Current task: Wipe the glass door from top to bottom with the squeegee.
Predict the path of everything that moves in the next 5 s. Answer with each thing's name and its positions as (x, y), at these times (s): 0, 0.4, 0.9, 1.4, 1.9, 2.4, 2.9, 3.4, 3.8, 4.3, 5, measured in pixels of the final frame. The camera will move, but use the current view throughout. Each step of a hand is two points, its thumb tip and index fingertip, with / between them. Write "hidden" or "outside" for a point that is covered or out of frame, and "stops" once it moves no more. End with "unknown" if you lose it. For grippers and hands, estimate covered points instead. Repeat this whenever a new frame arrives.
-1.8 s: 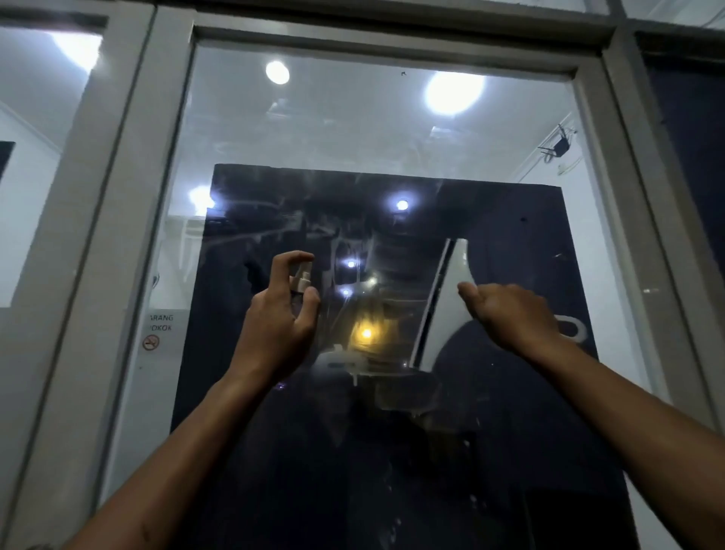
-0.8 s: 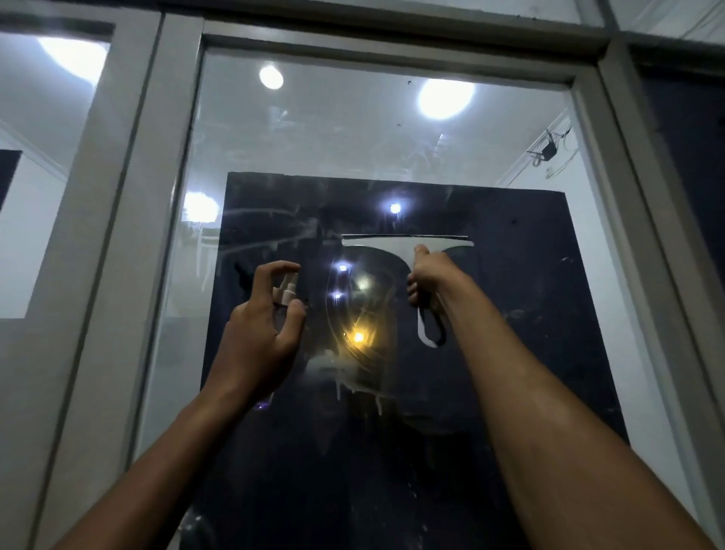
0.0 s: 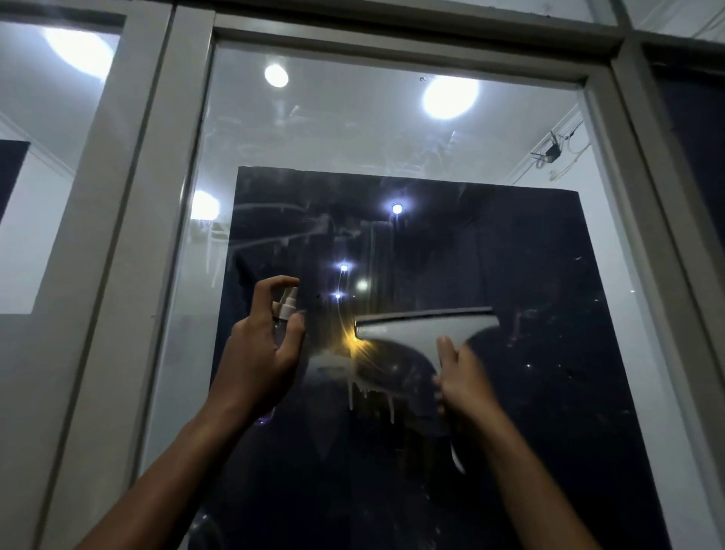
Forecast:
white squeegee: (433, 338) (396, 239) (368, 238) (360, 241) (341, 276) (291, 264) (298, 261) (300, 257) (227, 275) (278, 273) (240, 332)
small clear spray bottle: (281, 328) (290, 308) (248, 291) (223, 270) (214, 255) (175, 271) (152, 280) (166, 285) (182, 287) (191, 291) (173, 343)
left hand: (298, 312)/(297, 279) (305, 291)/(304, 263) (266, 274)/(262, 245) (238, 255)/(233, 223) (228, 240)/(222, 208) (188, 254)/(183, 223) (167, 263)/(163, 229) (183, 266)/(176, 236) (199, 269)/(190, 238) (205, 273)/(199, 243) (195, 321)/(189, 288)
right hand: (439, 329)/(437, 351) (405, 230)/(400, 250) (374, 233)/(372, 254) (362, 235)/(363, 260) (349, 267)/(347, 295) (299, 255)/(309, 278) (304, 248)/(315, 268) (289, 232)/(317, 249) (215, 245)/(252, 261) (276, 242)/(306, 256) (234, 309)/(271, 324)

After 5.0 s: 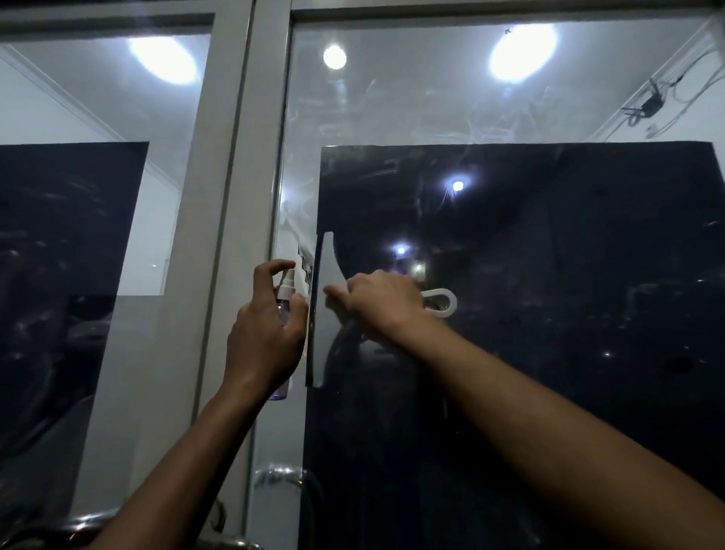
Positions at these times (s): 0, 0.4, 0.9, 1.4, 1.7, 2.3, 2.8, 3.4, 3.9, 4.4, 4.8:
white squeegee: (333, 306) (413, 337) (366, 438) (375, 455) (372, 376) (392, 464) (420, 487) outside outside outside outside
small clear spray bottle: (283, 314) (269, 340) (237, 399) (253, 428) (256, 470) outside outside outside outside outside outside
left hand: (301, 294)/(293, 264) (285, 316)/(279, 287) (262, 370)/(256, 341) (276, 395)/(273, 361) (279, 434)/(279, 397) outside/(290, 529) outside outside outside outside outside
right hand: (329, 285)/(360, 299) (424, 321)/(432, 348) (366, 440)/(356, 457) (384, 452)/(374, 460) (381, 377)/(380, 389) (399, 473)/(395, 475) (423, 493)/(414, 502) outside outside outside outside

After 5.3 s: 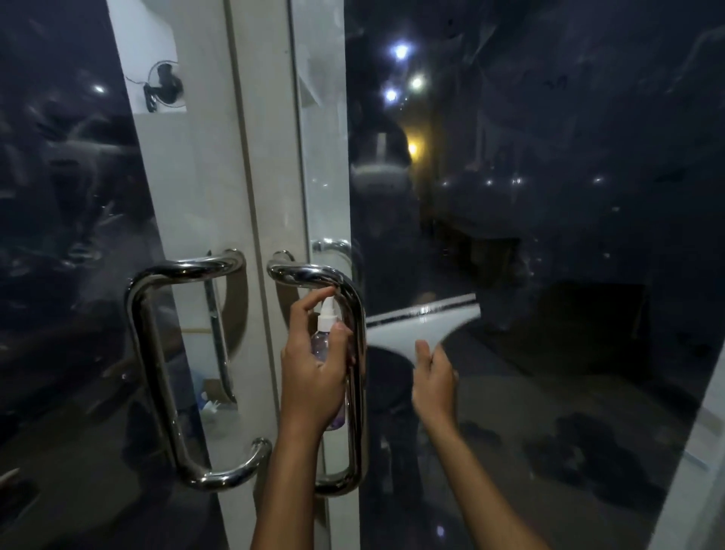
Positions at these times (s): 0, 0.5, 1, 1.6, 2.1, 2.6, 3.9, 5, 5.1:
white squeegee: (417, 337) (412, 330) (399, 318) (415, 288) (437, 237) (462, 192) (654, 149) (551, 101) (558, 102)
small clear spray bottle: (323, 349) (314, 341) (300, 329) (344, 291) (373, 226) (417, 194) (546, 106) (513, 116) (507, 118)
left hand: (339, 321)/(337, 288) (334, 317)/(332, 283) (322, 304)/(315, 271) (367, 267)/(363, 232) (394, 202)/(390, 162) (437, 172)/(442, 134) (563, 84)/(568, 56) (532, 93)/(544, 53) (526, 95)/(536, 54)
right hand: (423, 337)/(411, 348) (415, 333)/(403, 346) (400, 321)/(389, 333) (414, 293)/(400, 305) (436, 237)/(421, 257) (473, 186)/(467, 210) (673, 126)/(673, 161) (568, 74)/(567, 114) (573, 77)/(571, 122)

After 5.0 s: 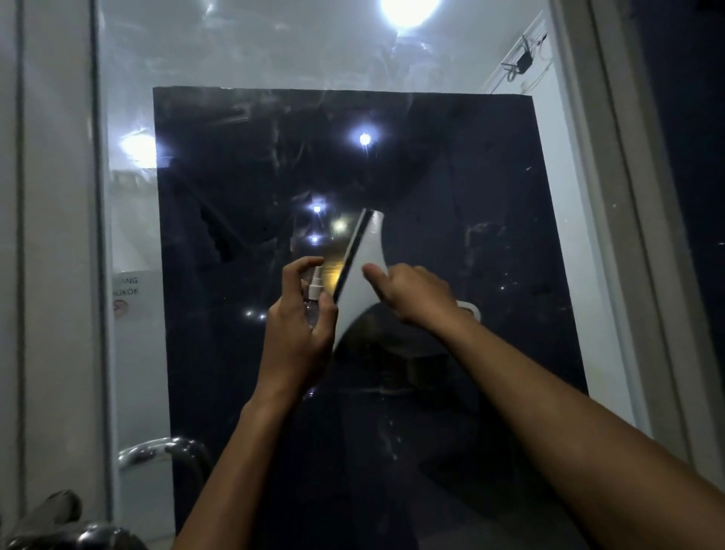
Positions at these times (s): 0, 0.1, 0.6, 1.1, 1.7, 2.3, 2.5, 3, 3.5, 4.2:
white squeegee: (365, 284) (372, 284) (409, 228) (390, 231) (358, 227) (307, 202) (320, 219) (323, 231) (406, 244) (467, 309)
small clear spray bottle: (312, 312) (306, 315) (321, 328) (307, 295) (272, 283) (250, 289) (249, 295) (269, 290) (316, 308) (371, 327)
left hand: (327, 290)/(324, 261) (321, 293)/(318, 262) (337, 306)/(335, 277) (322, 277)/(319, 247) (290, 265)/(287, 234) (267, 270)/(261, 241) (268, 273)/(261, 245) (285, 268)/(278, 239) (329, 288)/(327, 261) (382, 309)/(380, 282)
right hand: (368, 265)/(385, 291) (374, 267)/(390, 297) (414, 223)/(410, 250) (393, 229)/(386, 259) (365, 213)/(360, 248) (313, 191)/(327, 214) (324, 204)/(343, 226) (320, 218)/(347, 239) (402, 233)/(424, 255) (475, 297)/(483, 334)

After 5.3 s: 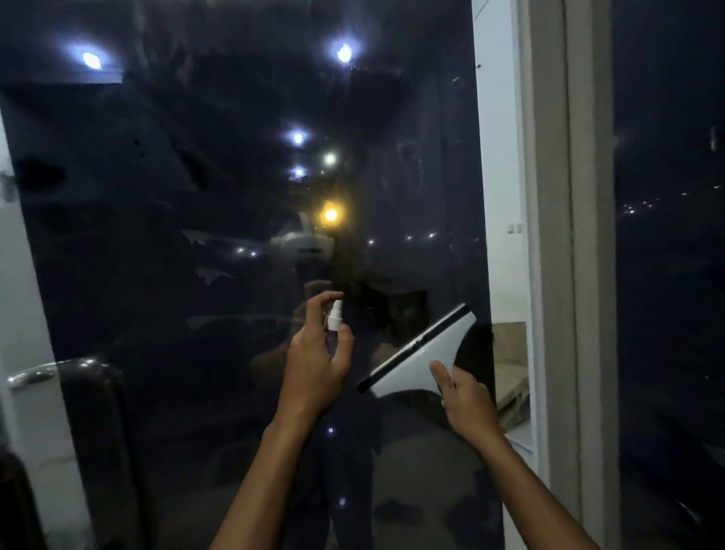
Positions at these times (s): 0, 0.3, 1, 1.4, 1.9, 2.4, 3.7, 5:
white squeegee: (428, 362) (448, 385) (341, 312) (264, 289) (304, 324) (334, 330) (398, 477) (217, 390)
small clear spray bottle: (332, 340) (342, 340) (182, 289) (149, 296) (153, 308) (163, 314) (250, 393) (141, 390)
left hand: (344, 325)/(344, 297) (356, 323)/(355, 295) (195, 267)/(186, 244) (163, 273)/(153, 242) (167, 286)/(156, 257) (179, 292)/(167, 265) (264, 372)/(258, 342) (155, 362)/(142, 335)
right hand: (435, 362)/(429, 383) (455, 383)/(448, 404) (349, 298)/(365, 335) (262, 281)/(278, 297) (308, 315)/(329, 343) (339, 318)/(358, 349) (403, 469)/(394, 501) (205, 395)/(232, 410)

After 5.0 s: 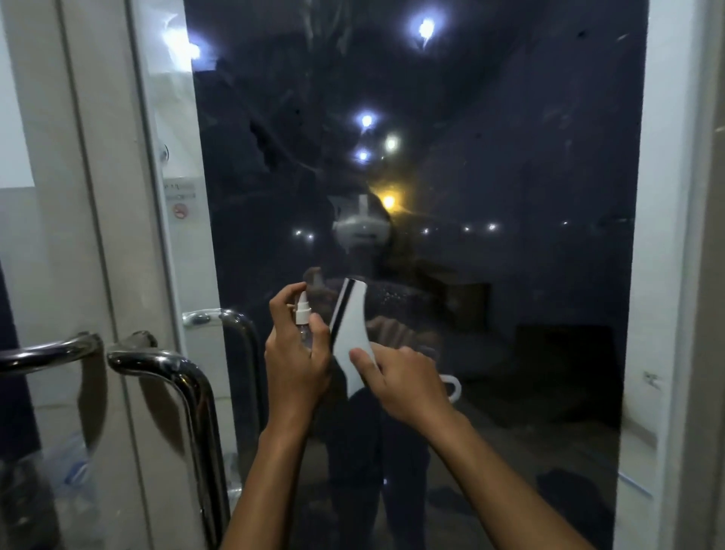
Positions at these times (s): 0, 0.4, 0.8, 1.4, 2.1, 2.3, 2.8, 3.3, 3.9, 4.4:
white squeegee: (356, 346) (387, 352) (401, 347) (479, 400) (499, 487) (511, 509) outside (522, 505) (437, 322) (360, 289)
small clear spray bottle: (305, 336) (299, 345) (304, 349) (360, 358) (417, 411) (433, 422) (447, 465) (444, 448) (323, 231) (297, 227)
left hand: (315, 313)/(306, 287) (309, 324)/(299, 296) (314, 329)/(304, 301) (370, 340)/(363, 312) (426, 392)/(420, 364) (442, 402)/(436, 371) (456, 445)/(447, 413) (451, 424)/(448, 393) (330, 213)/(320, 183) (310, 213)/(301, 183)
right hand: (352, 348)/(364, 367) (389, 343)/(405, 362) (406, 336)/(416, 366) (488, 389)/(479, 428) (514, 480)/(488, 511) (526, 505)/(502, 534) outside (537, 500)/(520, 505) (449, 308)/(460, 350) (365, 264)/(381, 298)

